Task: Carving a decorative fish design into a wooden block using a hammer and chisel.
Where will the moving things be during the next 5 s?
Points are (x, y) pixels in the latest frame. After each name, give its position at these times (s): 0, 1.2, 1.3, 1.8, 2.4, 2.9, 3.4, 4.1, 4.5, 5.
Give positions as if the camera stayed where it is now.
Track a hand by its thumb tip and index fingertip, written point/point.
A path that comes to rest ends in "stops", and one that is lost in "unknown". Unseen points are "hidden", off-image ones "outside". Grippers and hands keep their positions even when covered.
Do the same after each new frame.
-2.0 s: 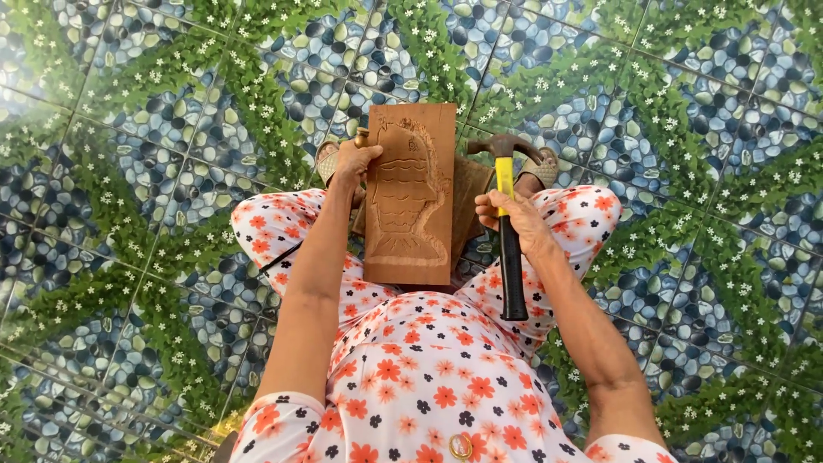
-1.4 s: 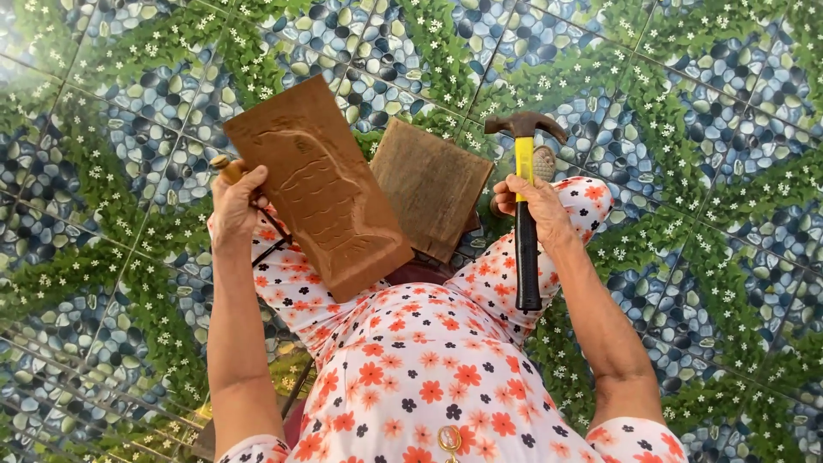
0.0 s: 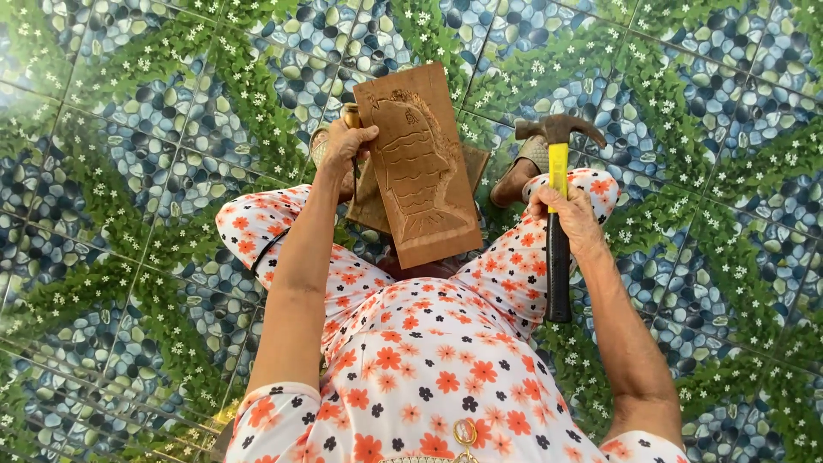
claw hammer with yellow and black handle: (558, 206) (502, 253) (502, 253) (504, 251) (505, 250) (537, 210) (526, 197) (554, 192) (524, 197) (547, 200)
wooden-handled chisel: (352, 139) (419, 156) (420, 157) (421, 163) (425, 169) (436, 168) stops
left hand: (380, 128)/(370, 126) (452, 136)/(443, 149) (455, 137)/(446, 152) (459, 144)/(452, 154) (455, 153)/(448, 160) (467, 160)/(450, 168) (467, 160)/(449, 163) (471, 156)/(460, 158) (478, 162)/(461, 164) (465, 155)/(448, 166)
right hand: (535, 187)/(530, 199) (485, 247)/(499, 255) (485, 248)/(500, 255) (483, 247)/(504, 255) (484, 247)/(505, 255) (525, 207)/(529, 210) (505, 203)/(520, 205) (537, 195)/(536, 201) (503, 203)/(516, 202) (524, 190)/(533, 195)

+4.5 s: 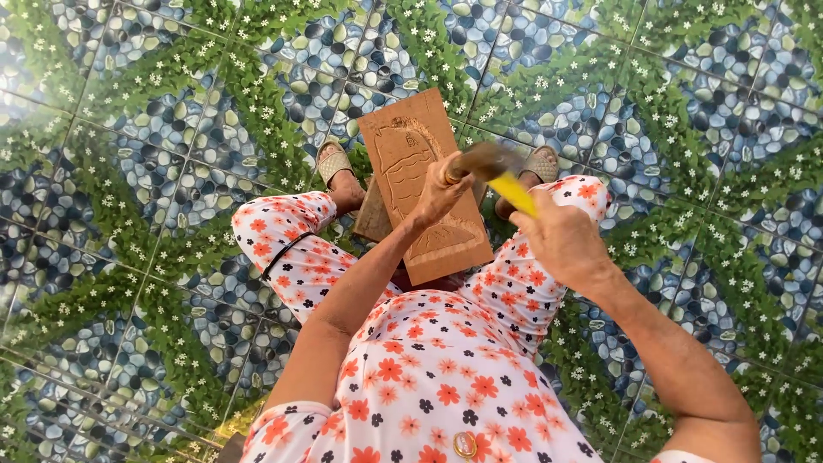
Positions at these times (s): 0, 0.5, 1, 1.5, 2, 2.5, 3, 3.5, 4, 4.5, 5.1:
claw hammer with yellow and black handle: (534, 211) (558, 215) (617, 180) (580, 191) (534, 211) (618, 201) (572, 199) (662, 162) (576, 181) (534, 202) (551, 191)
wooden-handled chisel: (449, 176) (443, 177) (447, 178) (446, 185) (446, 182) (453, 176) (443, 180) (443, 179) (435, 178) stops
left hand: (486, 176)/(469, 178) (473, 169)/(456, 180) (476, 171)/(459, 182) (475, 177)/(455, 186) (479, 173)/(463, 182) (480, 165)/(465, 178) (473, 169)/(450, 183) (468, 168)/(448, 183) (460, 169)/(446, 181) (466, 173)/(448, 179) (460, 177)/(448, 186)
right hand: (512, 216)/(525, 215) (535, 205)/(543, 210) (592, 184)/(581, 183) (554, 197)/(577, 194) (516, 218)/(531, 216) (578, 200)/(573, 231) (555, 200)/(553, 210) (622, 178)/(612, 210) (550, 181)/(565, 193) (517, 211)/(528, 221) (534, 190)/(550, 198)

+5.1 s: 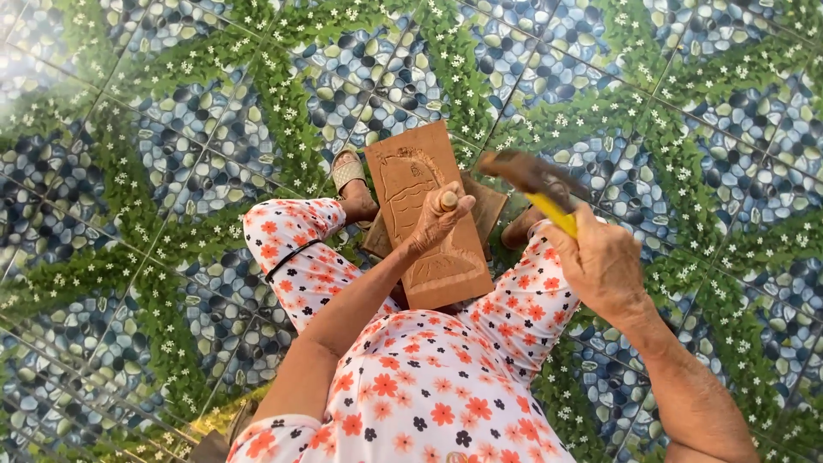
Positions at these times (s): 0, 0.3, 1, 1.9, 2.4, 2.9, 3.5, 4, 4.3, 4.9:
claw hammer with yellow and black handle: (568, 228) (560, 256) (546, 274) (566, 287) (567, 287) (562, 285) (536, 246) (531, 246) (537, 247) (537, 251)
wooden-handled chisel: (446, 203) (438, 206) (410, 211) (433, 198) (438, 200) (450, 205) stops
left hand: (476, 201)/(463, 208) (469, 204)/(454, 212) (420, 195)/(411, 211) (466, 186)/(454, 202) (471, 191)/(458, 205) (479, 198)/(462, 206) (485, 202)/(472, 200) (483, 204)/(475, 197) (474, 202)/(468, 191) (476, 205)/(469, 202)
right hand: (552, 225)/(566, 234) (542, 251)/(542, 271) (529, 265)/(532, 287) (550, 279)/(551, 287) (548, 279)/(549, 288) (544, 274)/(545, 296) (513, 244)/(525, 247) (507, 249)/(526, 249) (516, 249)/(531, 249) (516, 252)/(530, 252)

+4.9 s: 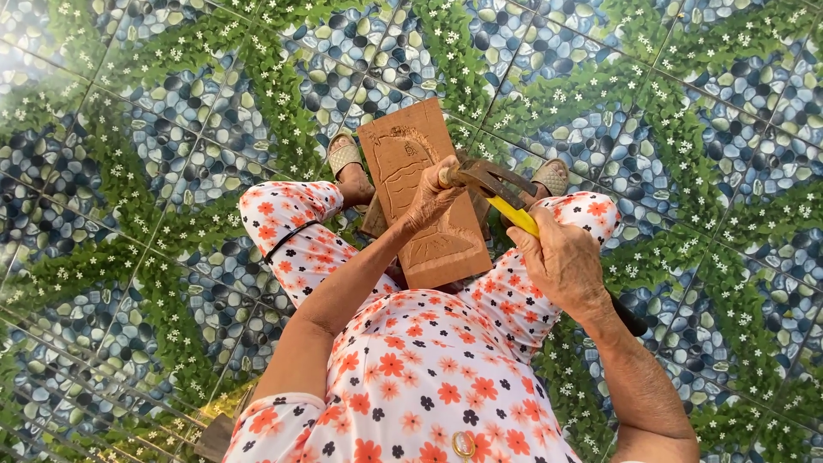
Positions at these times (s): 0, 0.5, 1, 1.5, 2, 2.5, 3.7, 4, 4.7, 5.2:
claw hammer with yellow and black handle: (535, 229) (539, 232) (538, 233) (531, 212) (572, 223) (560, 231) (530, 257) (522, 267) (525, 269) (526, 254)
wooden-handled chisel: (445, 180) (448, 180) (448, 181) (447, 182) (441, 178) (425, 173) (427, 237) (436, 248) (441, 225) (444, 195)
left hand: (474, 186)/(466, 183) (475, 185)/(466, 184) (473, 189)/(463, 175) (469, 180)/(463, 181) (472, 174)/(458, 183) (453, 166)/(446, 171) (444, 232)/(439, 230) (452, 250)/(447, 239) (451, 228)/(444, 219) (457, 208)/(452, 193)
right hand: (514, 230)/(528, 230) (516, 233)/(531, 233) (513, 234)/(530, 234) (510, 212)/(527, 218) (535, 218)/(551, 220) (537, 233)/(551, 226) (517, 257)/(525, 269) (506, 264)/(519, 273) (509, 269)/(522, 271) (503, 255)/(515, 248)

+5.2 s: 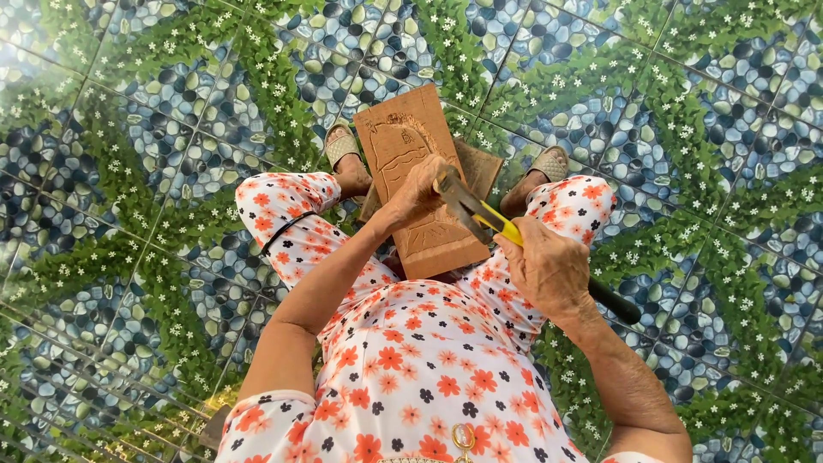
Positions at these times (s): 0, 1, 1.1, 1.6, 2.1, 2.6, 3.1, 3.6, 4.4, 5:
claw hammer with yellow and black handle: (522, 238) (528, 216) (528, 218) (536, 222) (536, 224) (537, 226) (527, 234) (541, 208) (579, 199) (536, 198)
wooden-handled chisel: (440, 181) (418, 180) (405, 178) (393, 170) (413, 186) (419, 187) (442, 181) (441, 173) (439, 172) (408, 180)
left hand: (453, 195)/(448, 179) (438, 185)/(432, 178) (426, 180)/(421, 175) (418, 166)/(411, 163) (431, 187)/(428, 182) (434, 190)/(431, 185) (450, 190)/(447, 176) (448, 180)/(444, 173) (445, 181)/(442, 170) (429, 182)/(427, 184)
right hand: (499, 239)/(511, 231) (506, 215)/(524, 217) (507, 221)/(522, 222) (517, 224)/(530, 229) (515, 223)/(529, 231) (516, 224)/(530, 231) (505, 236)/(521, 236) (523, 211)/(541, 219) (547, 191)/(544, 207) (515, 204)/(532, 204)

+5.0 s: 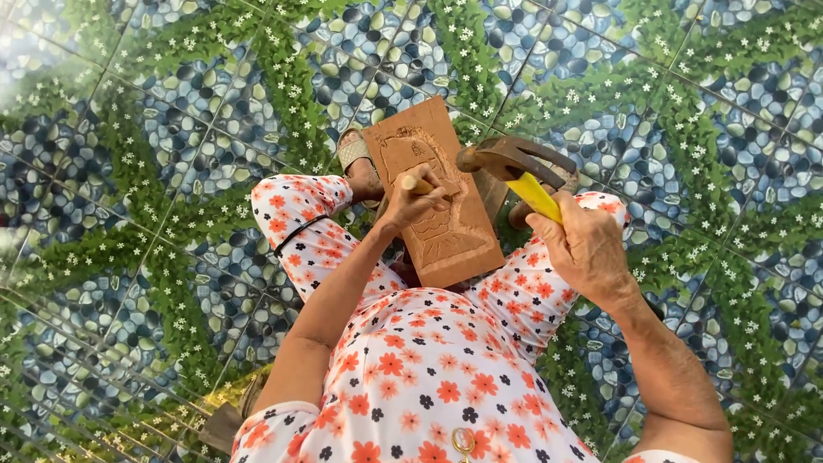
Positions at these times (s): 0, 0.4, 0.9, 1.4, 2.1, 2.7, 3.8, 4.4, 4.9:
claw hammer with yellow and black handle: (554, 213) (539, 224) (549, 224) (552, 229) (572, 219) (556, 232) (543, 219) (534, 222) (581, 236)
wooden-handled chisel: (423, 188) (404, 195) (424, 196) (433, 195) (464, 181) (464, 177) (418, 182) (428, 179) (458, 178)
left hand: (445, 190)/(442, 192) (426, 189)/(419, 189) (440, 194)/(439, 190) (449, 197)/(447, 192) (465, 191)/(464, 181) (486, 186)/(482, 176) (437, 165)/(433, 183) (451, 171)/(446, 185) (479, 177)/(471, 183)
right hand: (534, 218)/(549, 219) (520, 226)/(533, 231) (531, 228)/(544, 235) (532, 231)/(546, 237) (556, 222)/(569, 232) (536, 233)/(550, 240) (523, 221)/(535, 227) (527, 225)/(533, 234) (574, 241)/(554, 233)

